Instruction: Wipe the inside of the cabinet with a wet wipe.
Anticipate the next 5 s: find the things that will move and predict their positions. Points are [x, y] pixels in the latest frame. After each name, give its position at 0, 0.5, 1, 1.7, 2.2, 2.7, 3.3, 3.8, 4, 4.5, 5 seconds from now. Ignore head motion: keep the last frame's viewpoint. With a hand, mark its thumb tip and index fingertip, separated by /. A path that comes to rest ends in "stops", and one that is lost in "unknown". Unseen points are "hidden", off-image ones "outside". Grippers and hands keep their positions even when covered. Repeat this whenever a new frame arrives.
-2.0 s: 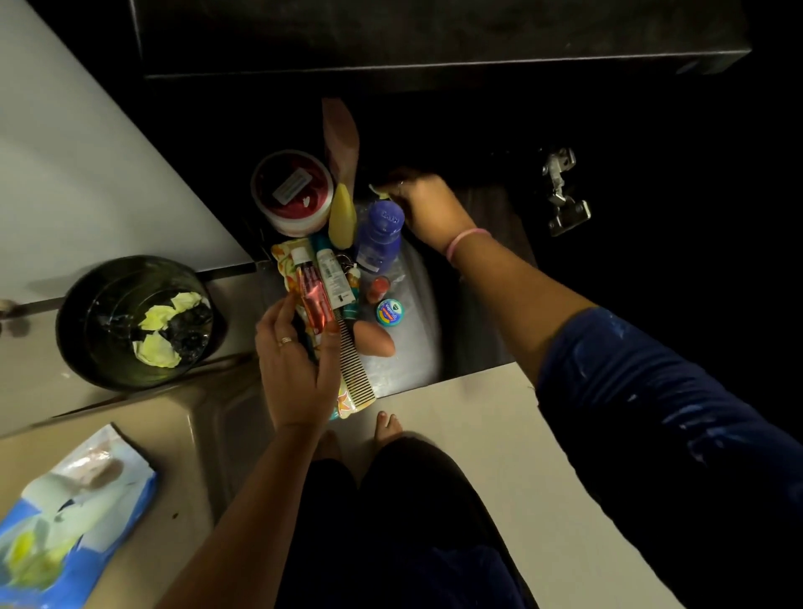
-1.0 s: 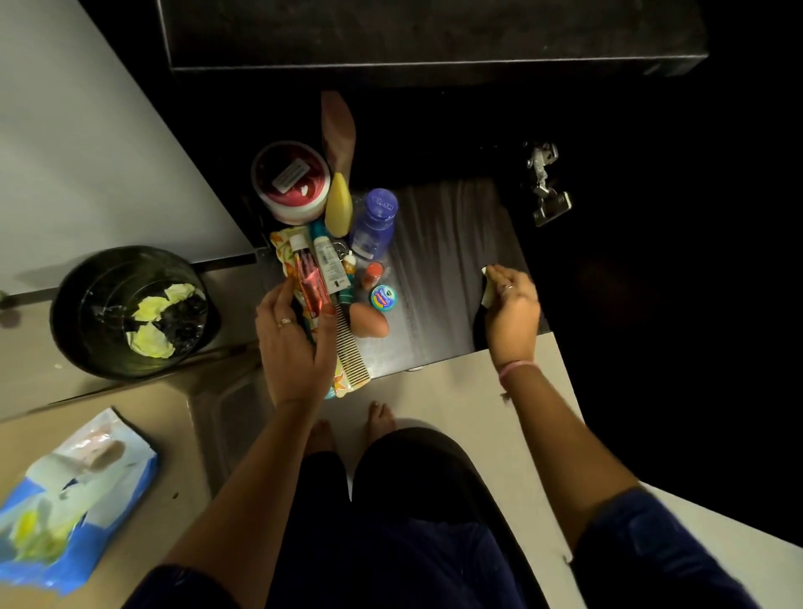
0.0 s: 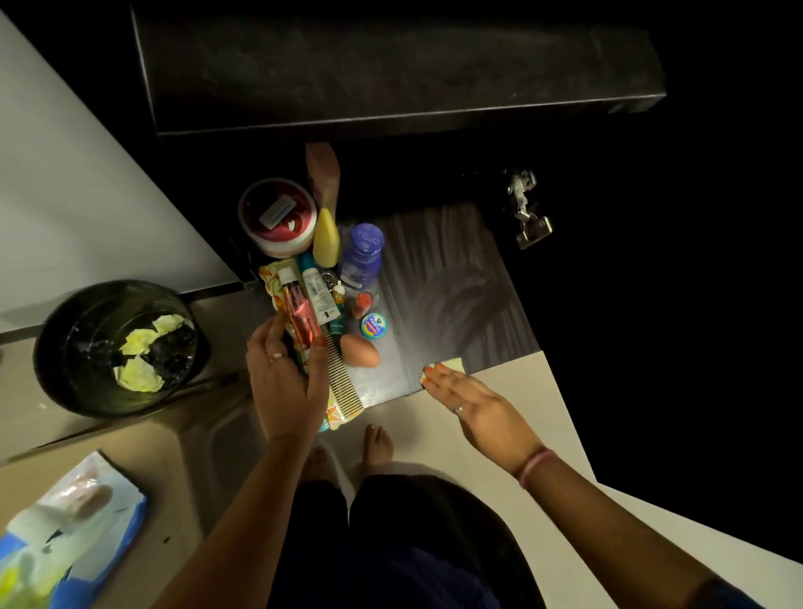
yellow wet wipe: [449, 367] [372, 193] [432, 237] [511, 296] [519, 328] [467, 194] [477, 272] [469, 366] [475, 264] [469, 356] hidden
right hand: [473, 404]/[426, 379] [378, 224]/[360, 206] [469, 213]/[470, 203] [513, 337]/[516, 294] [532, 327]/[516, 307] [484, 207]/[475, 201] [507, 301]/[471, 280] [492, 403]/[452, 384] [508, 292]/[477, 266] [505, 376]/[470, 352] [523, 407]/[496, 375]

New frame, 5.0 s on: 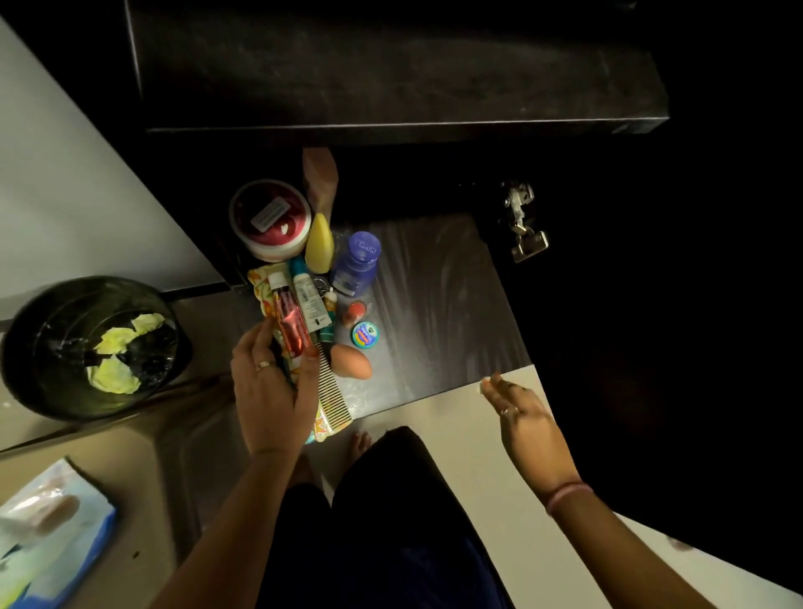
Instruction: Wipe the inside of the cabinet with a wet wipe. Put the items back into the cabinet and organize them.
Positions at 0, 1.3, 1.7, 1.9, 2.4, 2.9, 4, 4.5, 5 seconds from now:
yellow wet wipe: hidden [336, 228] [374, 289] [383, 321] [391, 378] [400, 411] outside outside outside
left hand: [311, 346]/[273, 318] [311, 346]/[271, 317] [310, 345]/[272, 317] [310, 345]/[272, 319] [308, 346]/[273, 320] [300, 346]/[282, 320] [221, 407]/[235, 387] [255, 408]/[266, 409] [308, 387]/[302, 371]
right hand: [513, 421]/[486, 388] [348, 232]/[338, 226] [399, 294]/[374, 287] [404, 327]/[385, 317] [425, 397]/[395, 373] [418, 437]/[395, 416] outside [465, 352]/[448, 375] [343, 376]/[362, 350]

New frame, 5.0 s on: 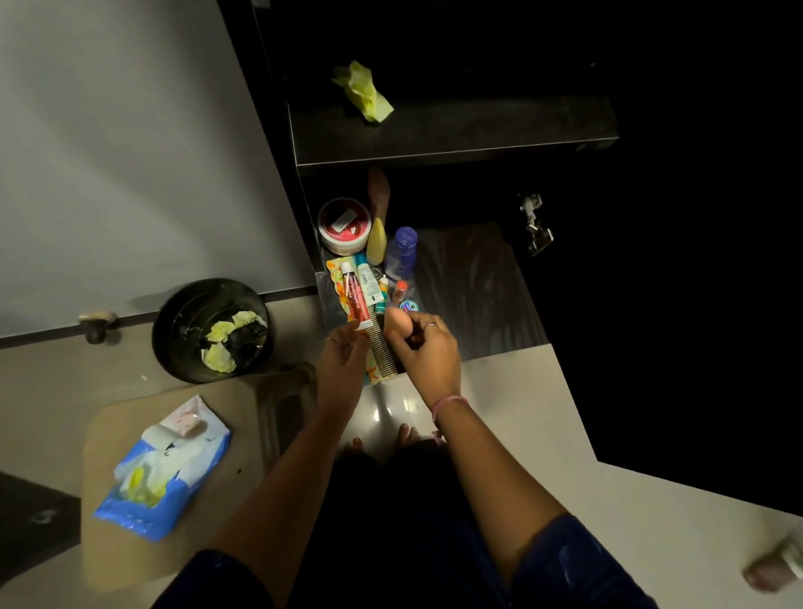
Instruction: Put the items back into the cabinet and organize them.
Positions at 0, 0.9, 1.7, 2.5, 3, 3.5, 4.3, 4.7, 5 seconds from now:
purple bottle: [401, 252] [444, 227] [520, 205] stops
small peach tube: [399, 323] [529, 273] [521, 248] [515, 237] stops
yellow tube: [376, 241] [376, 241] [376, 241] [376, 241] [415, 243] [458, 246] [525, 262] stops
tall pale pink tube: [378, 193] [378, 193] [378, 193] [378, 193] [392, 197] [409, 200] [495, 193] [492, 189] [492, 184]
left hand: [366, 336]/[362, 327] [468, 226]/[446, 195] [543, 206]/[529, 175] [537, 217]/[512, 172] [389, 215]/[380, 230] [420, 207]/[415, 212] [498, 194]/[503, 177] [489, 192]/[481, 188] [480, 189]/[461, 184]
right hand: [390, 329]/[404, 315] [523, 278]/[535, 270] [518, 250]/[531, 243] [511, 268]/[524, 267] [383, 232]/[389, 228] [463, 236]/[469, 236] [529, 256]/[543, 253] [523, 274]/[547, 268] [512, 265]/[526, 259]

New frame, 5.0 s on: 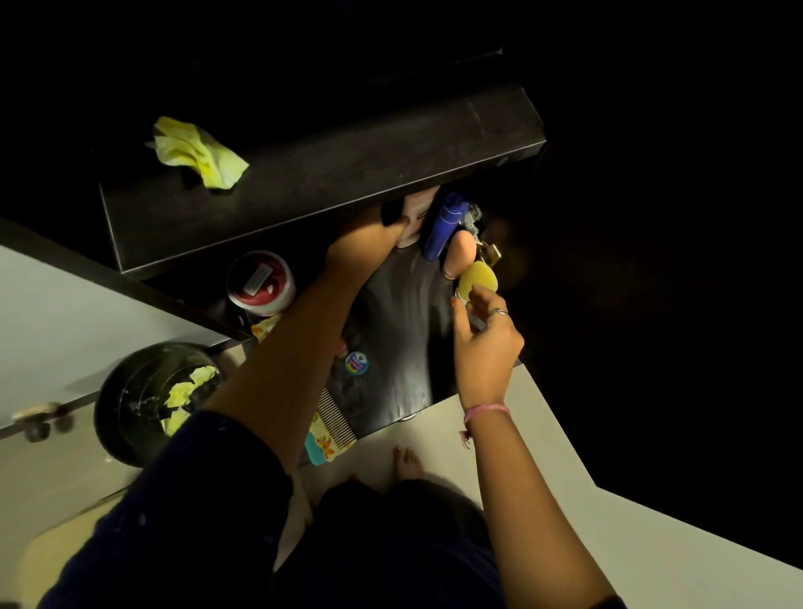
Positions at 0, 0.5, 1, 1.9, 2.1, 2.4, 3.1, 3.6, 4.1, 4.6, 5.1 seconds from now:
round jar with red-pink lid: [260, 281] [269, 271] [378, 251] [405, 262] stops
small blue-green balm jar: [356, 363] [356, 363] [356, 363] [416, 346] [467, 328] [459, 316] stops
orange lip balm stick: [341, 348] [341, 348] [341, 348] [341, 348] [341, 348] [340, 346] [441, 295] [444, 285] stops
red ointment tube with white cap: [284, 364] [284, 364] [284, 364] [284, 364] [284, 364] [284, 364] [284, 364] [284, 364] [284, 364] [278, 346] [424, 365]
white tube with teal cap: [303, 343] [303, 343] [303, 343] [303, 343] [303, 343] [303, 343] [303, 343] [303, 343] [303, 343] [305, 336] [492, 338]
left hand: [404, 216]/[384, 209] [315, 293]/[269, 266] [393, 278]/[351, 227] [384, 296]/[362, 248] [355, 361]/[352, 312] [346, 343]/[350, 331] [373, 317]/[369, 292] [262, 387]/[271, 379] [299, 374]/[296, 383] [297, 367]/[301, 375] [433, 378]/[430, 395]
right hand: [458, 299]/[473, 286] [391, 293]/[387, 290] [351, 386]/[366, 342] [409, 355]/[415, 332] [455, 334]/[478, 314] [448, 320]/[477, 306] [431, 310]/[433, 304] [434, 296]/[442, 290] [294, 358]/[317, 332] [304, 353]/[308, 341] [483, 354]/[497, 346]

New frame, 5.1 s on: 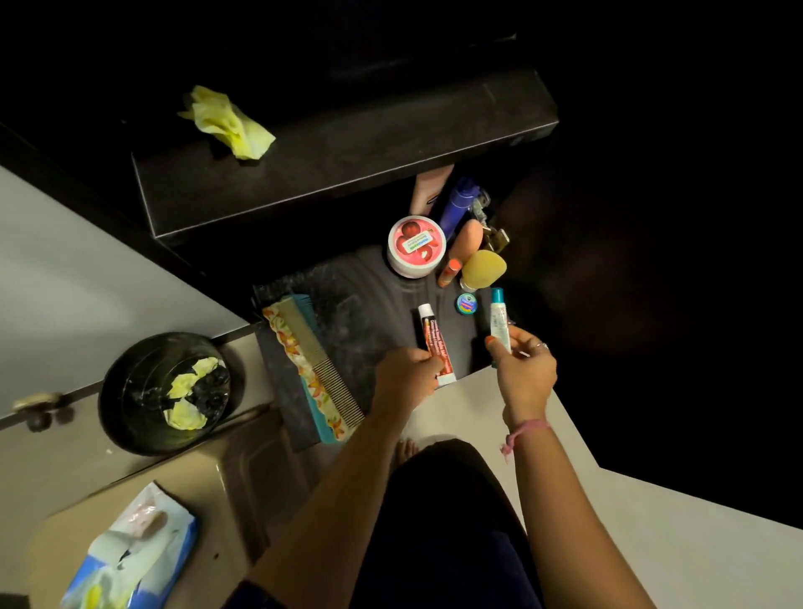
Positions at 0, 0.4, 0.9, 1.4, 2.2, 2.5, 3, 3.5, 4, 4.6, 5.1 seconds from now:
yellow wet wipe: [230, 123] [230, 123] [230, 123] [230, 123] [230, 123] [230, 123] [230, 123] [230, 123] [213, 114] [369, 299] [351, 248]
red ointment tube with white cap: [435, 343] [454, 325] [448, 321] stops
white tube with teal cap: [499, 320] [487, 313] stops
floral and teal combs: [311, 368] [311, 368] [311, 368] [296, 360] [395, 357] [421, 340] [421, 331] [417, 292] stops
left hand: [442, 359]/[439, 376] [447, 343]/[450, 346] [373, 355]/[378, 364] [325, 395]/[317, 400] [390, 378]/[387, 382] [424, 369]/[425, 377] [442, 368]/[440, 378] [402, 368]/[410, 384] [312, 426]/[326, 424] [266, 435]/[274, 423] [276, 420]/[290, 418]
right hand: [491, 336]/[504, 329] [488, 320]/[510, 312] [426, 356]/[426, 349] [333, 390]/[343, 379] [394, 393]/[408, 379] [432, 373]/[445, 357] [441, 371]/[460, 346] [378, 201]/[375, 195] [222, 110]/[220, 89] [378, 300]/[367, 288] [364, 252]/[362, 251]

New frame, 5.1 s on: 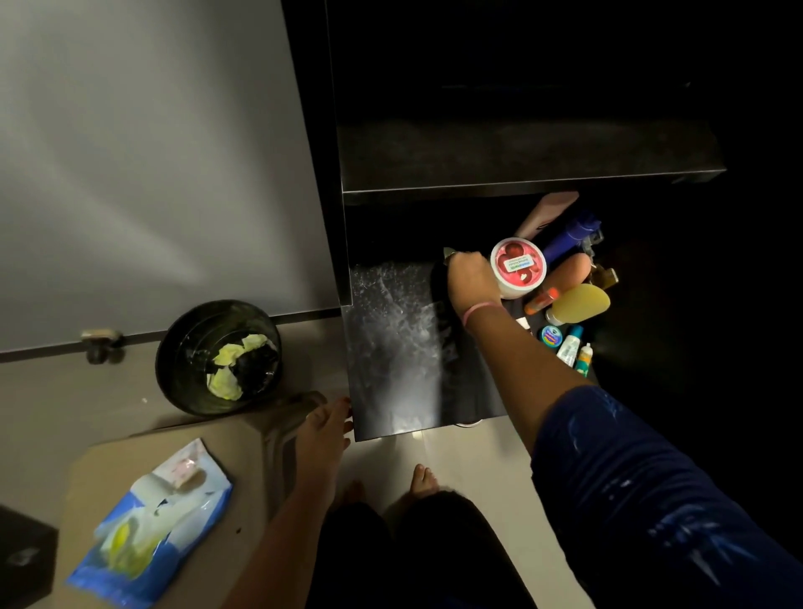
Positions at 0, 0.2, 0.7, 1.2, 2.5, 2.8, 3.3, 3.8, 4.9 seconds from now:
yellow wet wipe: [449, 256] [444, 247] [404, 244] [360, 266] [406, 304] [432, 263] [378, 274] hidden hidden
right hand: [464, 262]/[458, 261] [459, 250]/[457, 252] [414, 243]/[409, 231] [371, 255]/[366, 252] [415, 306]/[399, 286] [429, 251]/[438, 256] [391, 282]/[377, 268] [396, 447]/[373, 427] [416, 431]/[385, 418]

